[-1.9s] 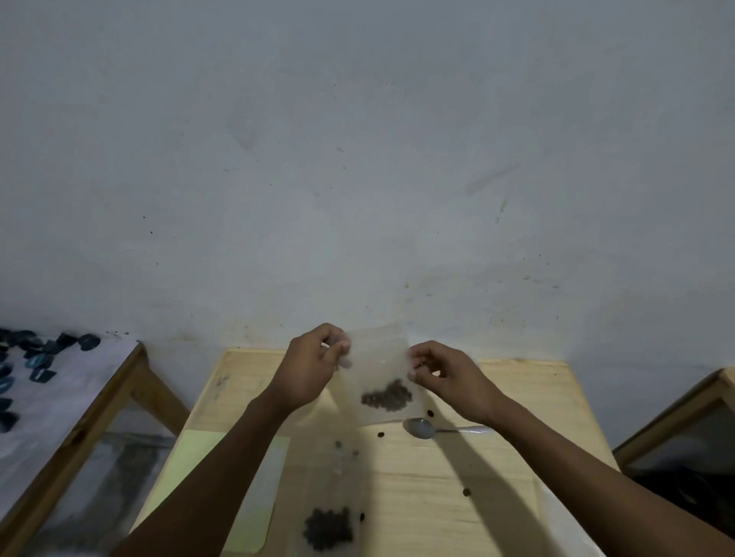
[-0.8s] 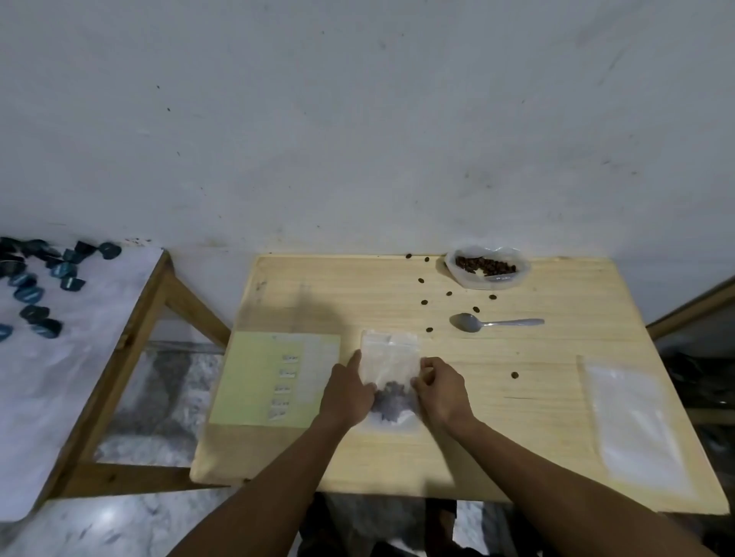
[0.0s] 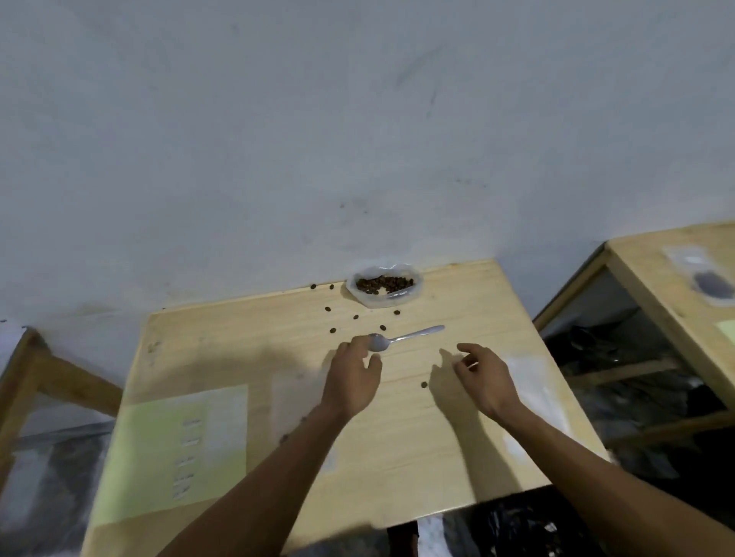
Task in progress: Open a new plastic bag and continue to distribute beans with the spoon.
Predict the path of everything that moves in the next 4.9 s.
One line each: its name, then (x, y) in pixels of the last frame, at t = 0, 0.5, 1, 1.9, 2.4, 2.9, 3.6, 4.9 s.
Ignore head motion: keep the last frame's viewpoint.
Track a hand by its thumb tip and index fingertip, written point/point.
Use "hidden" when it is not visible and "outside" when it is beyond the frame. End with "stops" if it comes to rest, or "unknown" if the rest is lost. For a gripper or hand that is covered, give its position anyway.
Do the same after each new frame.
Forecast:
clear zip bag: (535, 400) (516, 406) (494, 355) (353, 293) (348, 278) (347, 285) (355, 278) (360, 283)
left hand: (374, 360)/(379, 344) (506, 397)/(484, 386) (477, 341)/(479, 338) (347, 262)/(349, 273) (336, 245)/(344, 255) (333, 263)/(341, 259) (351, 268)/(340, 258) (373, 294)/(345, 260)
right hand: (455, 361)/(458, 349) (540, 403)/(554, 396) (521, 361)/(525, 365) (358, 281)/(347, 276) (351, 260)/(342, 254) (353, 278)/(351, 284) (361, 276)/(370, 284) (383, 246)/(390, 255)

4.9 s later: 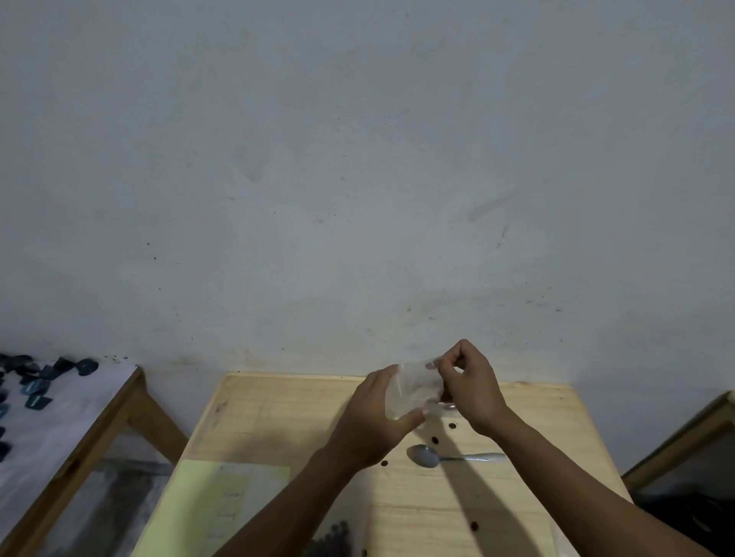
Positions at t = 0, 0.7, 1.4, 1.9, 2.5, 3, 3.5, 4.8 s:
clear zip bag: (413, 390) (415, 394) (382, 399) (373, 408) (425, 424) (438, 426) (431, 422) (405, 400)
metal spoon: (452, 458) (452, 458) (449, 457) (444, 453) (484, 383) (466, 393) (470, 398) (461, 370)
left hand: (424, 409)/(402, 366) (415, 411)/(398, 377) (385, 416)/(360, 380) (376, 427)/(351, 395) (419, 444)/(411, 405) (432, 444)/(428, 400) (427, 441)/(423, 400) (404, 418)/(390, 388)
right hand: (442, 359)/(447, 369) (439, 370)/(447, 377) (468, 449)/(460, 451) (470, 454)/(466, 455) (499, 375)/(490, 372) (483, 392)/(473, 388) (498, 398)/(485, 391) (488, 367)/(473, 364)

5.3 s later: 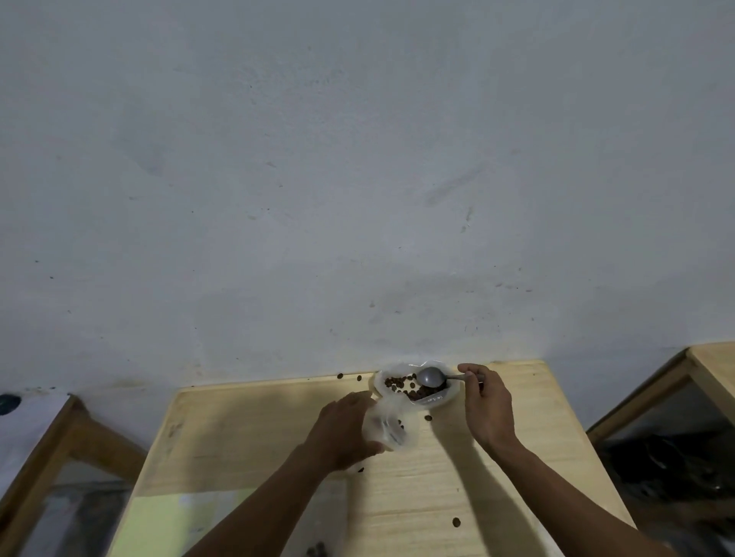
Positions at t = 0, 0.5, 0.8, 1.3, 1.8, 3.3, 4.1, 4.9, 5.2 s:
clear zip bag: (388, 421) (402, 429) (394, 426) (382, 400) (370, 398) (376, 407) (393, 413) (377, 425) (376, 422)
metal spoon: (452, 377) (424, 395) (429, 392) (443, 375) (419, 369) (438, 463) stops
left hand: (385, 443)/(377, 400) (394, 447)/(391, 400) (388, 445)/(383, 399) (385, 426)/(374, 400) (378, 428)/(363, 403) (386, 435)/(370, 408) (367, 396)/(362, 389) (360, 383)/(359, 394) (358, 383)/(356, 395)
right hand: (472, 376)/(459, 370) (439, 393)/(426, 391) (463, 394)/(446, 389) (487, 370)/(468, 365) (451, 361)/(435, 358) (396, 407)/(399, 415) (422, 373)/(422, 387) (371, 384)/(373, 381) (367, 383)/(370, 382)

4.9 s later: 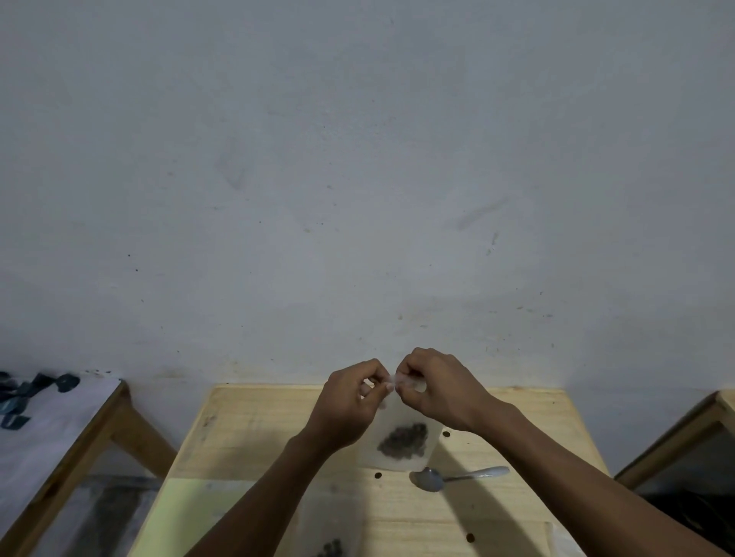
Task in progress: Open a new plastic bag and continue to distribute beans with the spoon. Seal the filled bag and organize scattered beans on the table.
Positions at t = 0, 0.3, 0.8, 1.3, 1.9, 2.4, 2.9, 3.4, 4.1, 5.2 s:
clear zip bag: (400, 427) (399, 424) (391, 412) (386, 408) (362, 444) (330, 537) (319, 542) (334, 550) stops
clear zip bag: (567, 542) (567, 542) (567, 542) (567, 542) (567, 542) (567, 542) (567, 542) (567, 542) outside (421, 452)
left hand: (389, 382)/(388, 391) (387, 382)/(384, 392) (383, 381)/(381, 384) (368, 374)/(367, 381) (338, 384)/(343, 383) (310, 532)/(303, 491) (303, 545)/(296, 509) (393, 475)/(398, 456) outside (406, 391)/(405, 403)
right hand: (398, 384)/(400, 382) (396, 382)/(398, 382) (397, 381)/(398, 381) (410, 375)/(414, 379) (398, 426)/(395, 430) (360, 545)/(365, 502) outside/(345, 521) (505, 518)/(508, 478) outside (418, 410)/(410, 408)

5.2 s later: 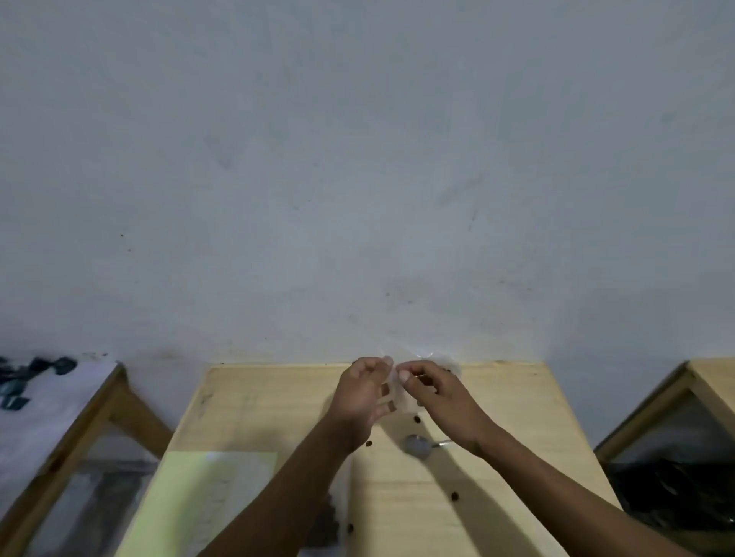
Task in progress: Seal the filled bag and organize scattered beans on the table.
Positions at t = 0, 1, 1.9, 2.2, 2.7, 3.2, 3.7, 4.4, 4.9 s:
clear zip bag: (396, 390) (392, 373) (383, 372) (383, 379) (381, 372) (388, 373) (359, 376) (375, 374) (378, 375)
metal spoon: (439, 444) (439, 444) (439, 444) (439, 444) (439, 444) (439, 444) (436, 442) (438, 444) (447, 396)
left hand: (391, 359)/(391, 369) (388, 363)/(387, 369) (368, 391)/(360, 360) (376, 396)/(368, 350) (373, 387)/(367, 359) (400, 409)/(377, 366) (360, 400)/(340, 367) (373, 405)/(356, 376) (373, 412)/(364, 383)
right hand: (402, 374)/(395, 373) (404, 368)/(402, 379) (410, 372)/(416, 380) (403, 376)/(413, 383) (410, 361)/(418, 369) (421, 359)/(424, 364) (460, 432)/(455, 426) (460, 439)/(455, 435) (472, 397)/(469, 400)

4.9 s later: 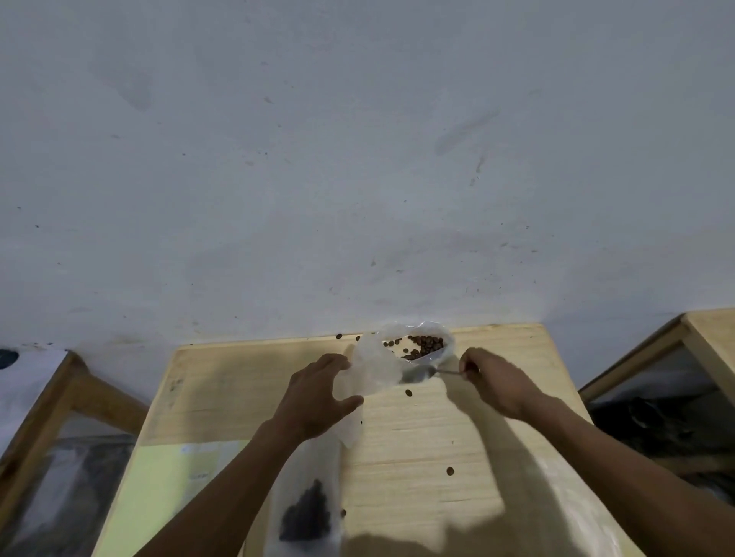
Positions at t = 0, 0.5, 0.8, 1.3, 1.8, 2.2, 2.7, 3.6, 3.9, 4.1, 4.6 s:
clear zip bag: (367, 377) (406, 386) (411, 396) (418, 406) (396, 378) (390, 369) (388, 367) (419, 389) (419, 392) (413, 389) (394, 363)
metal spoon: (442, 371) (451, 340) (460, 338) (453, 359) (463, 341) (457, 335) (451, 316) (448, 348) (449, 352) (460, 341) (468, 326)
left hand: (362, 396)/(350, 363) (401, 402)/(399, 367) (401, 413)/(402, 376) (402, 420)/(404, 384) (393, 396)/(382, 357) (392, 385)/(378, 349) (386, 384)/(372, 348) (407, 408)/(410, 371) (407, 410)/(410, 370) (404, 407)/(403, 367) (399, 379)/(382, 342)
right hand: (469, 371)/(466, 375) (459, 332)/(453, 334) (472, 339)/(459, 336) (479, 358)/(463, 359) (502, 335)/(486, 336) (488, 318)/(471, 326) (480, 303)/(464, 305) (471, 346)/(455, 344) (477, 351)/(460, 350) (491, 340)/(474, 338) (505, 312)/(488, 316)

